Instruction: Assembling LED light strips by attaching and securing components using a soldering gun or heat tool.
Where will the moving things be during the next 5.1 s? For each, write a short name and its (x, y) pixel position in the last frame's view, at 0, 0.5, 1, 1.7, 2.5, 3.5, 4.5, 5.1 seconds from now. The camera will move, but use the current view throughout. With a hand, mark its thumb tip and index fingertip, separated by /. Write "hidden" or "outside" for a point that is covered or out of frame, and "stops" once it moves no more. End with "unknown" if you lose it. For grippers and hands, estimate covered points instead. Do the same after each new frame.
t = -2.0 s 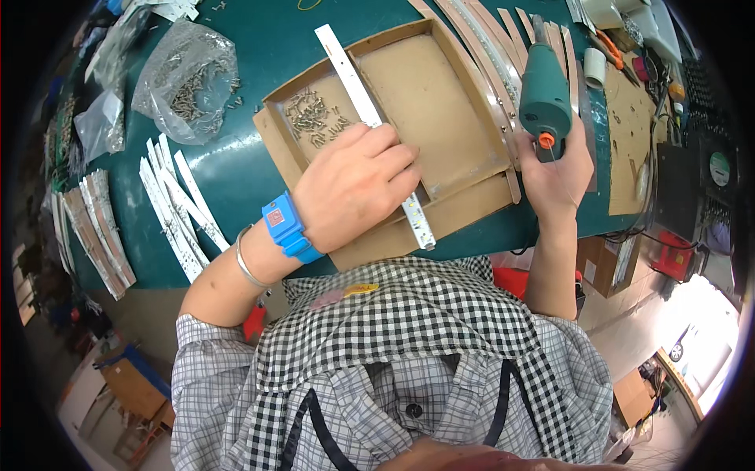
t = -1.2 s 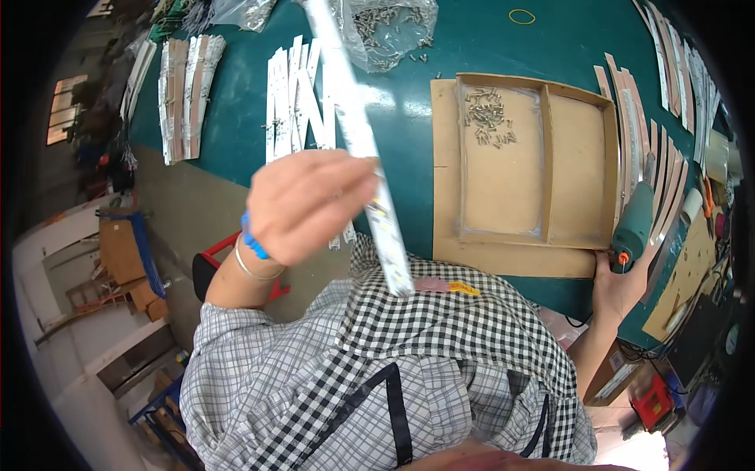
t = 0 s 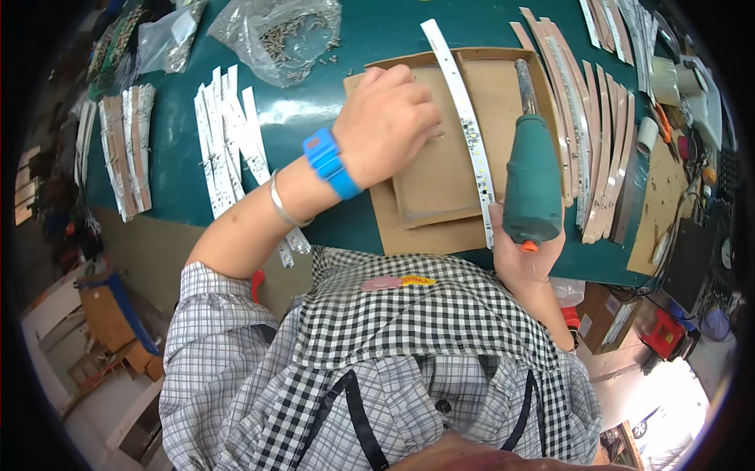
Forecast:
green soldering gun: (533, 177) (552, 179) (576, 178) (588, 176) (590, 173) (572, 143) (557, 161) (553, 163)
small metal component: hidden hidden hidden hidden (437, 103) (488, 186) (454, 123) (457, 122)
left hand: (429, 130)/(433, 121) (420, 115)/(421, 109) (414, 119)/(417, 111) (426, 106)/(428, 93) (422, 103)/(421, 97) (475, 189)/(481, 156) (443, 123)/(446, 114) (442, 122)/(452, 115)
right hand: (502, 215)/(527, 176) (507, 214)/(531, 186) (519, 205)/(541, 186) (523, 205)/(556, 176) (528, 204)/(546, 191) (487, 196)/(529, 136) (500, 201)/(513, 181) (499, 202)/(512, 183)

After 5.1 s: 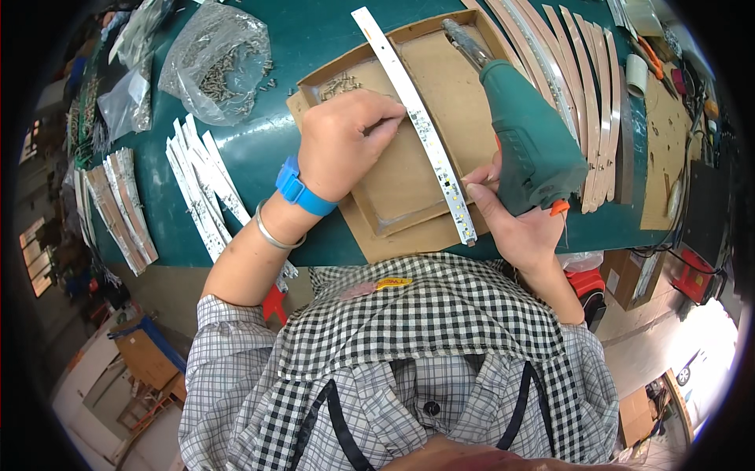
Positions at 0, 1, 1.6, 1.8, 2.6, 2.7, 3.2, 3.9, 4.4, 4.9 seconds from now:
green soldering gun: (528, 132) (568, 175) (558, 173) (565, 172) (561, 173) (562, 170) (559, 170) (609, 149) (644, 136) (571, 80)
left hand: (392, 117)/(400, 107) (394, 119)/(401, 109) (396, 122)/(402, 113) (397, 122)/(404, 111) (395, 117)/(400, 108) (395, 118)/(400, 109) (397, 120)/(402, 111) (397, 117)/(404, 108) (396, 117)/(402, 110) (396, 146)/(410, 128)
right hand: (475, 189)/(485, 166) (527, 242)/(550, 176) (520, 242)/(535, 190) (527, 241)/(543, 185) (521, 237)/(535, 190) (523, 237)/(535, 189) (521, 236)/(535, 194) (568, 220)/(572, 148) (577, 174)/(611, 130) (554, 117)/(585, 81)

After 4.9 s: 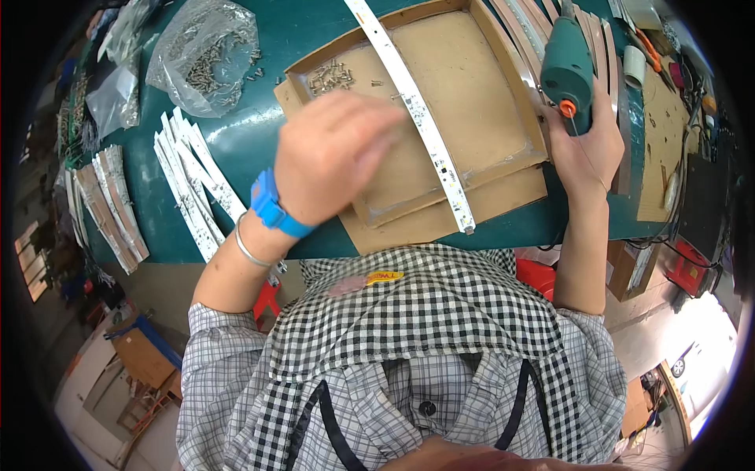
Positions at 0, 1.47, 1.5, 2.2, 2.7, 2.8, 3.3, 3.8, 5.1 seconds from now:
green soldering gun: (567, 68) (526, 106) (527, 107) (532, 122) (524, 139) (523, 143) (527, 142) (544, 134) (550, 111)
white LED strip: (416, 108) (238, 198) (237, 198) (218, 182) stops
white LED strip: hidden (387, 102) (387, 102) (387, 102) (408, 86) (421, 92) (417, 91) (406, 105) (406, 105)
small metal component: hidden hidden hidden hidden hidden hidden (378, 97) (403, 137) (388, 94)
left hand: (386, 134)/(401, 114) (275, 249)/(277, 233) (276, 252)/(280, 236) (267, 221)/(285, 199) (361, 95)/(366, 80) (371, 90)/(368, 81) (365, 97)/(363, 89) (394, 133)/(400, 135) (378, 96)/(379, 84)
right hand: (550, 105)/(582, 69) (475, 160)/(494, 138) (475, 162)/(493, 140) (477, 175)/(495, 154) (476, 189)/(491, 176) (472, 193)/(488, 179) (465, 197)/(489, 151) (478, 189)/(488, 155) (483, 176)/(509, 114)

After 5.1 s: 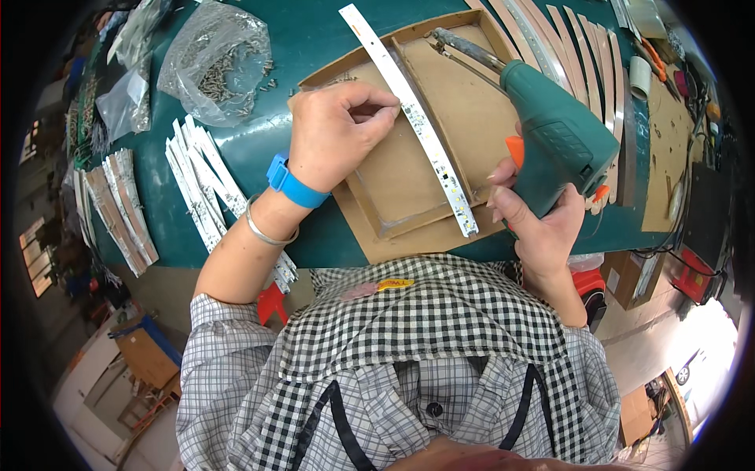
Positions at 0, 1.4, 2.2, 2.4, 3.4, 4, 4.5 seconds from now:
green soldering gun: (557, 127) (581, 156) (608, 112) (570, 98) (623, 115) (536, 140) (547, 148)
white LED strip: (416, 118) (416, 118) (416, 115) (416, 112) (238, 212) (242, 202) (235, 190)
white LED strip: hidden hidden hidden hidden (493, 66) (431, 121) (456, 119)
left hand: (390, 110)/(391, 98) (393, 109)/(391, 101) (421, 169)/(457, 152) (428, 171)/(449, 153) (257, 250)/(254, 235) (243, 246)/(245, 238) (341, 153)/(342, 141)
right hand: (492, 191)/(518, 129) (541, 218)/(558, 158) (570, 143)/(598, 125) (557, 139)/(590, 104) (550, 170)/(584, 133) (489, 190)/(504, 178) (495, 197)/(508, 183)

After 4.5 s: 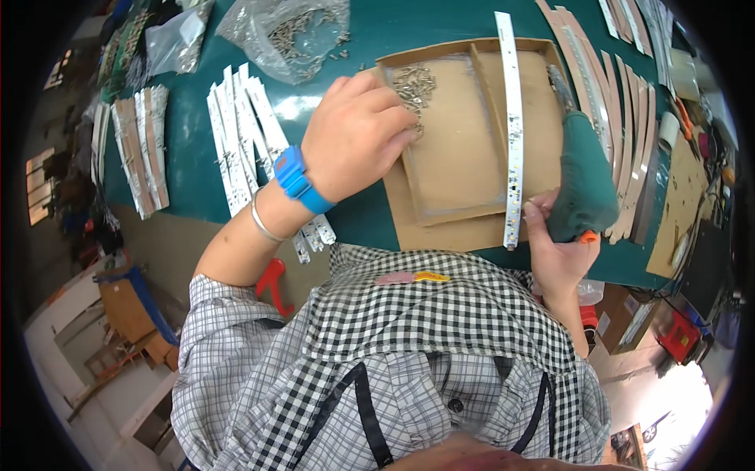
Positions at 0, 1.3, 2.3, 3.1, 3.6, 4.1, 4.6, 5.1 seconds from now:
green soldering gun: (584, 174) (579, 175) (545, 175) (602, 196) (599, 202) (665, 199) (658, 165) (606, 114)
white LED strip: (514, 130) (484, 128) (481, 129) (484, 134) (484, 134) (484, 134) (484, 126) (477, 132)
small metal component: hidden (465, 136) (471, 117) (472, 117) (471, 118) (472, 122) (466, 117) (459, 111)
left hand: (403, 134)/(409, 122) (452, 140)/(455, 123) (456, 117)/(466, 111) (459, 117)/(464, 110) (461, 118)/(462, 109) (459, 120)/(462, 109) (481, 178)/(505, 167) (456, 206)/(479, 188)
right hand: (531, 209)/(545, 197) (515, 211)/(536, 199) (500, 221)/(525, 180) (558, 246)/(579, 201) (554, 247)/(574, 206) (614, 236)/(631, 186) (609, 181)/(630, 177) (596, 145)/(624, 118)

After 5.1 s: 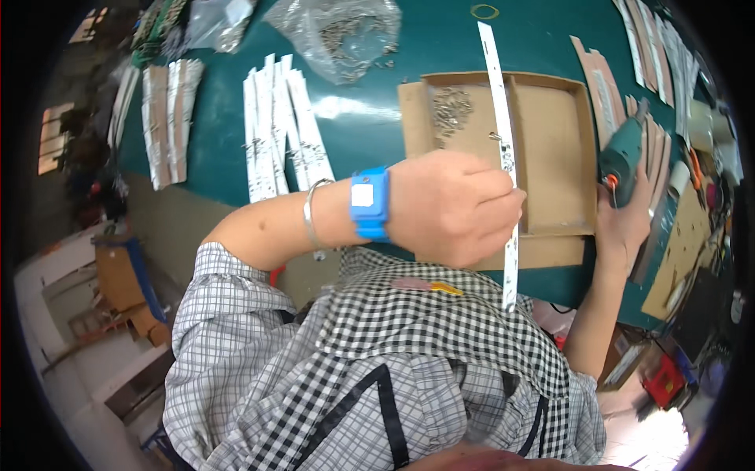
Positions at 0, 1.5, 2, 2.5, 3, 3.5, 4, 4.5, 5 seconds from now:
green soldering gun: (622, 155) (602, 232) (612, 222) (614, 224) (618, 223) (605, 187) (597, 176) (605, 195) (600, 202)
white LED strip: (507, 159) (317, 145) stops
small metal component: hidden hidden hidden hidden (487, 132) (528, 211) (531, 214) (501, 149) (502, 149)
left hand: (480, 224)/(503, 210) (451, 130)/(459, 122) (448, 117)/(452, 105) (461, 114)/(460, 104) (483, 137)/(486, 131) (518, 215)/(513, 197) (516, 226)/(518, 210) (490, 147)/(493, 139) (488, 148)/(492, 138)
right hand: (609, 183)/(638, 161) (545, 249)/(577, 226) (555, 241)/(586, 220) (556, 243)/(579, 229) (555, 244)/(573, 234) (533, 222)/(548, 203) (533, 211)/(544, 202) (548, 223)/(559, 215) (544, 234)/(555, 222)

